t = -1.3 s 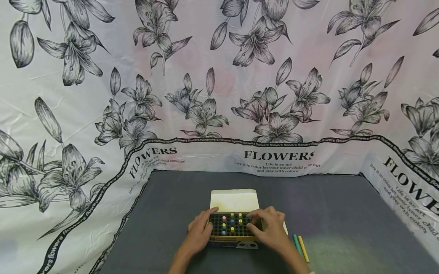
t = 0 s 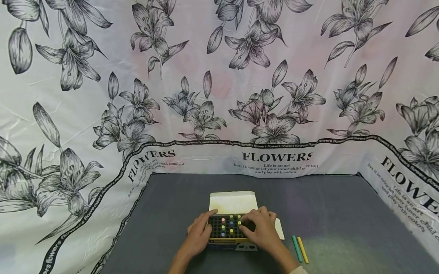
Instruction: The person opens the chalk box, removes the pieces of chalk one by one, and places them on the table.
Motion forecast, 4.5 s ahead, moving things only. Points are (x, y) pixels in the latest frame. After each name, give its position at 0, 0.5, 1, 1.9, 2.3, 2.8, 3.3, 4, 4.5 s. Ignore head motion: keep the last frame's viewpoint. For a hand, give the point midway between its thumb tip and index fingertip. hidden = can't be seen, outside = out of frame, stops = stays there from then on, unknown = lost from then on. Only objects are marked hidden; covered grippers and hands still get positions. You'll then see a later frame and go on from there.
pale yellow-green chalk stick: (239, 223) (240, 223) (239, 222) (239, 220) (242, 218) (257, 215) (268, 216) (291, 220) (305, 226)
right hand: (243, 223) (243, 223) (242, 222) (241, 218) (246, 212) (260, 205) (272, 206) (295, 209) (306, 214)

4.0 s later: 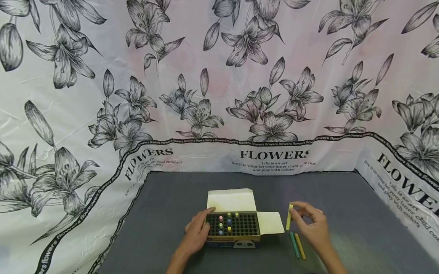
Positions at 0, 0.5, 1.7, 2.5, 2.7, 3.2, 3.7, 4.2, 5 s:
pale yellow-green chalk stick: (289, 218) (302, 223) (305, 247) stops
right hand: (292, 207) (303, 211) (302, 234) (302, 235) (302, 234) (300, 221) (286, 211) (265, 208) (247, 212)

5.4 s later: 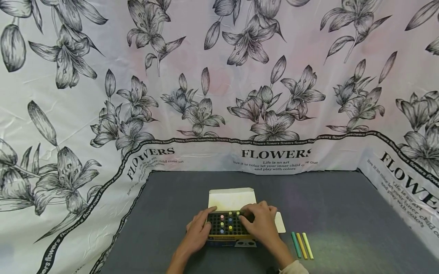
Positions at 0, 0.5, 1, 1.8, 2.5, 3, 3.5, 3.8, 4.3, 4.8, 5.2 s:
pale yellow-green chalk stick: (238, 214) (238, 214) (238, 214) (238, 212) (237, 211) (240, 209) (246, 209) (253, 210) (268, 212) (284, 214) (297, 219)
right hand: (243, 214) (241, 214) (242, 214) (241, 212) (240, 210) (243, 207) (251, 204) (258, 203) (273, 203) (288, 205) (301, 209)

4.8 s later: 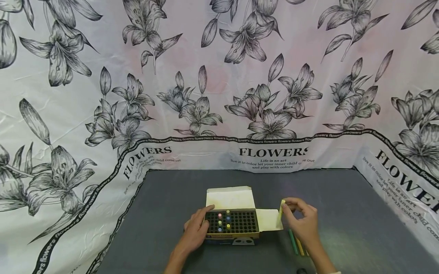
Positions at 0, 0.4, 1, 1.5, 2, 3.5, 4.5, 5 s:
pale yellow-green chalk stick: (281, 212) (294, 216) (311, 237) (312, 242) (311, 243) hidden (310, 242) (310, 242)
right hand: (285, 203) (298, 206) (310, 225) (309, 231) (310, 230) (273, 208) (235, 224) (231, 225)

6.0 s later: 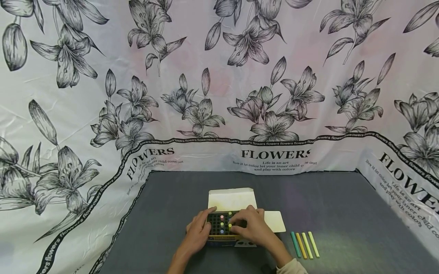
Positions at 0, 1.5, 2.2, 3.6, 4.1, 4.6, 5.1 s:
bright yellow chalk stick: (230, 226) (241, 217) (265, 218) (318, 235) (320, 243) stops
right hand: (232, 225) (244, 210) (266, 207) (316, 222) (317, 231) (317, 235) (312, 221)

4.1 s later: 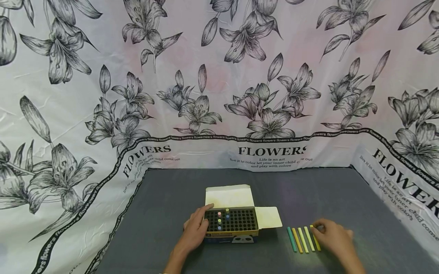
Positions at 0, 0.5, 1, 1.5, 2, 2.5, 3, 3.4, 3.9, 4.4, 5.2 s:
right hand: (313, 227) (313, 230) (308, 217) (286, 206) (255, 208) (237, 214) (231, 218) (231, 217) (231, 216) (230, 214) (233, 209)

